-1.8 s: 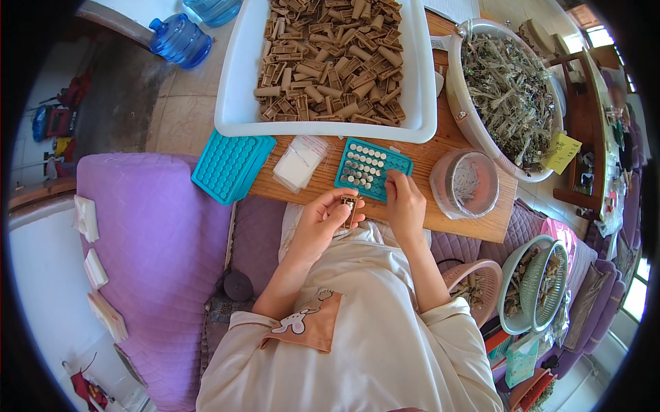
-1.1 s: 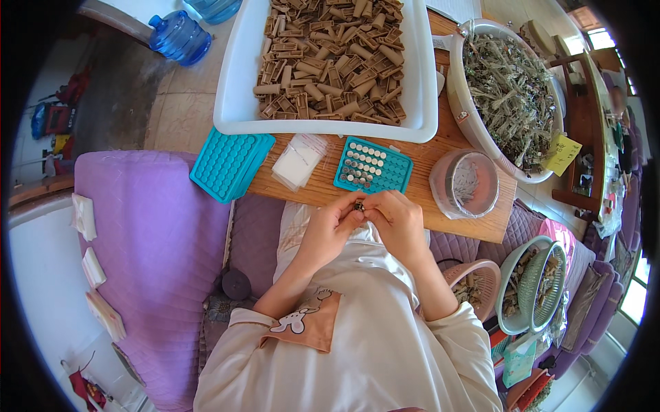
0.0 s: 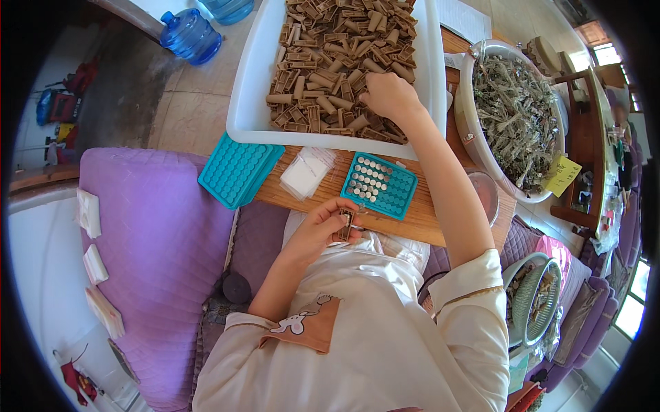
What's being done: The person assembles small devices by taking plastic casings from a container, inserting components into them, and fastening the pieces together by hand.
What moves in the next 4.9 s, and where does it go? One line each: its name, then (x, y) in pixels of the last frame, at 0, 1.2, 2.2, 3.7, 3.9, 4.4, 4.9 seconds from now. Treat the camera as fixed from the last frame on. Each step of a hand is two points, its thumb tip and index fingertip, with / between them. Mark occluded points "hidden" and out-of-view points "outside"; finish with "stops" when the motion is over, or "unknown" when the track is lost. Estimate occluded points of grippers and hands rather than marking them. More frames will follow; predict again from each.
brown casing half with LED string: (343, 225) (355, 202) (392, 233) (375, 218) (377, 215) (388, 221) (392, 225)
brown plastic casing cover: hidden (386, 189) (401, 234) (380, 215) (381, 213) (391, 220) (395, 225)
left hand: (345, 219)/(354, 210) (345, 203)/(347, 177) (400, 250)/(409, 220) (365, 212)/(381, 194) (364, 206)/(383, 193) (373, 204)/(394, 204) (385, 208)/(394, 209)
right hand: (368, 98)/(374, 92) (388, 202)/(393, 187) (372, 242)/(380, 230) (466, 190)/(465, 188) (470, 201)/(472, 197) (409, 214)/(412, 209) (404, 216)/(407, 214)

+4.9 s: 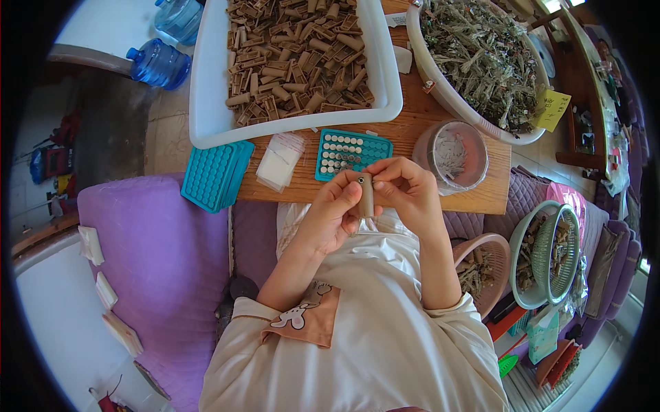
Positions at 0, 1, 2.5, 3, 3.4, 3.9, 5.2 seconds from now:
brown casing half with LED string: (364, 196) (372, 181) hidden hidden hidden hidden hidden
brown plastic casing cover: (367, 195) (373, 177) hidden hidden hidden hidden hidden
brown plastic casing half: hidden hidden hidden hidden (339, 63) (359, 154) (374, 185)
bundled LED wire string with contacts: hidden hidden hidden hidden (564, 50) (400, 164) (387, 191)
left hand: (350, 179)/(365, 178) (374, 192)/(361, 170) (338, 77)/(335, 80) (345, 74)/(349, 72) (356, 65)/(351, 61) (354, 138)/(375, 135) (365, 173)/(388, 165)
right hand: (376, 184)/(378, 180) (417, 178)/(401, 180) (498, 254)/(498, 248) (439, 92)/(432, 74) (561, 54)/(556, 38) (390, 179)/(406, 161) (389, 192)/(397, 177)

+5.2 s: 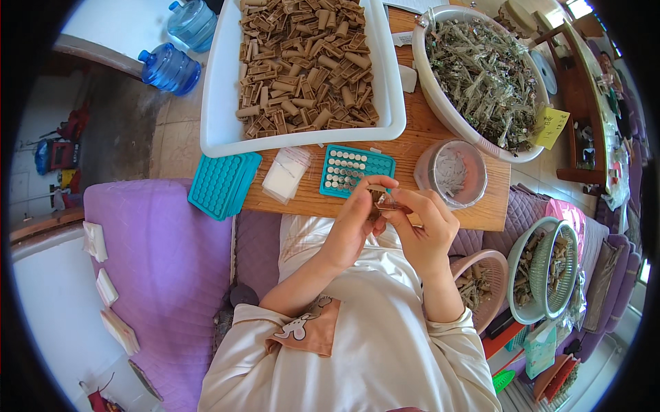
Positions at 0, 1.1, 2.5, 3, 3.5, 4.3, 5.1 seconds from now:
brown plastic casing half: (376, 200) (360, 194) (361, 187) (339, 183) (338, 190) (321, 204) (326, 214)
bundled LED wire string with contacts: (389, 206) (364, 199) (363, 192) (341, 185) (341, 193) (324, 207) hidden
left hand: (368, 188)/(391, 181) (351, 191)/(361, 169) (367, 198)/(366, 167) (332, 183)/(336, 160) (330, 192)/(336, 165) (316, 199)/(324, 180) (325, 207)/(333, 194)
right hand: (391, 208)/(399, 194) (376, 210)/(385, 190) (365, 195)/(364, 166) (361, 194)/(352, 192) (360, 208)/(354, 209) (372, 162)/(365, 154) (366, 188)/(362, 180)

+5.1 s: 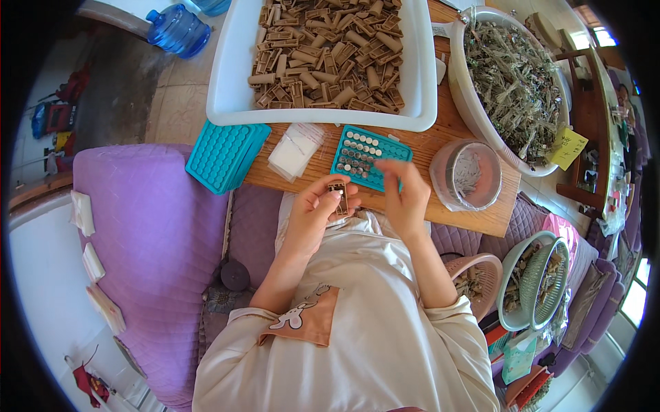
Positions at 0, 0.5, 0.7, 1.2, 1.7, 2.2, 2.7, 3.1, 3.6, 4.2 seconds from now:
brown plastic casing half: (338, 199) (345, 201) (351, 201) (368, 193) (375, 203) (380, 197) (369, 194) (346, 194) stops
silver button battery: hidden hidden (380, 181) (372, 189) (378, 195) (382, 201) (369, 195) (347, 189) (347, 184) hidden
left hand: (339, 192)/(348, 178) (345, 196)/(354, 182) (353, 199)/(360, 181) (370, 195)/(376, 178) (376, 199)/(387, 184) (377, 211)/(382, 181) (369, 203)/(375, 182) (346, 193)/(358, 181) (345, 184)/(355, 170) (351, 198)/(357, 178)
right hand: (384, 177)/(381, 168) (385, 157)/(383, 147) (382, 179)/(389, 170) (376, 198)/(383, 193) (384, 204)/(387, 201) (395, 203)/(407, 182) (381, 191)/(388, 176) (384, 166)/(387, 153) (383, 166)/(383, 156) (361, 193)/(367, 187)

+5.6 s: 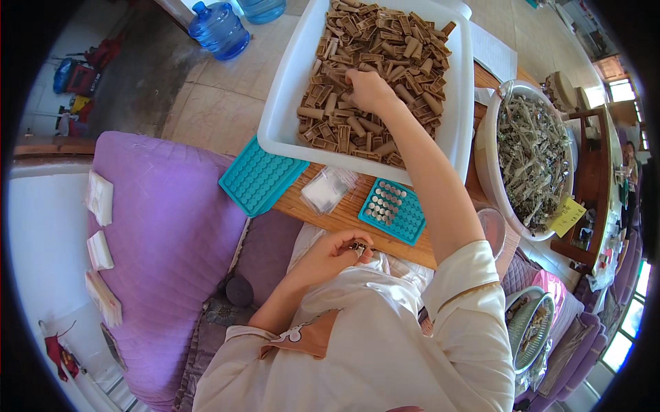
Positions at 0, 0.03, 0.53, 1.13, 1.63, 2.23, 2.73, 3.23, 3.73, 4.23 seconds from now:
brown plastic casing half: (357, 248) (356, 247) (358, 230) (397, 239) (402, 235) (393, 229) (396, 239) (400, 256) (366, 219) (395, 239)
brown plastic casing cover: hidden hidden (424, 145) (424, 234) (408, 235) (403, 232) (402, 244) (407, 259) (370, 217) (399, 237)
left hand: (356, 254)/(370, 245) (357, 253)/(370, 244) (350, 222)/(364, 209) (394, 241)/(398, 220) (406, 248)/(407, 223) (398, 242)/(400, 217) (409, 257)/(409, 226) (417, 274)/(418, 248) (348, 210)/(379, 206) (387, 233)/(400, 217)
right hand: (353, 93)/(354, 82) (353, 93)/(354, 82) (430, 148)/(432, 132) (422, 247)/(430, 233) (401, 251)/(411, 238) (395, 247)/(403, 235) (391, 253)/(406, 242) (395, 262)/(399, 247) (464, 245)/(466, 241) (463, 224)/(464, 220)

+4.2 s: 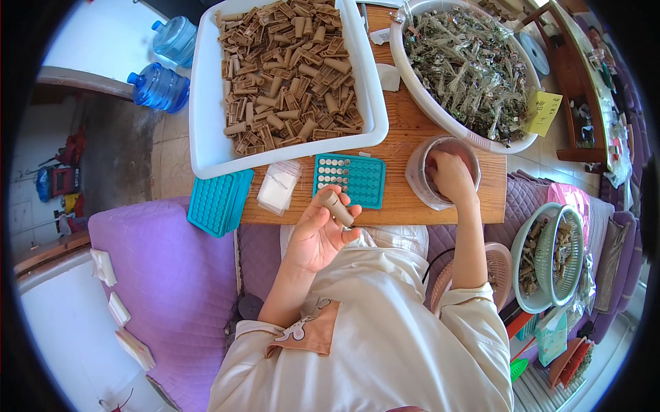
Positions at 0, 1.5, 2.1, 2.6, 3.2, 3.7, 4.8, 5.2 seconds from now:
brown plastic casing half: (336, 211) (338, 203) (341, 202) (343, 205) (357, 222) stops
bundled LED wire string with contacts: hidden (355, 233) (355, 247) (356, 249) hidden hidden hidden hidden
brown plastic casing cover: (339, 207) (341, 201) (343, 200) (345, 203) (360, 221) stops
small clear plastic tab: hidden (453, 167) (421, 162) (430, 164) (371, 213) (366, 212) stops
left hand: (323, 209)/(335, 188) (323, 196)/(342, 183) (325, 194)/(348, 187) (328, 196)/(351, 189) (347, 214)/(365, 199) (351, 211)/(366, 198) stops
right hand: (432, 168)/(432, 163) (458, 167)/(455, 152) (430, 166)/(428, 158) (439, 169)/(435, 162) (378, 211)/(384, 208) (376, 214)/(382, 211) (372, 207)/(375, 205) (369, 210)/(371, 204)

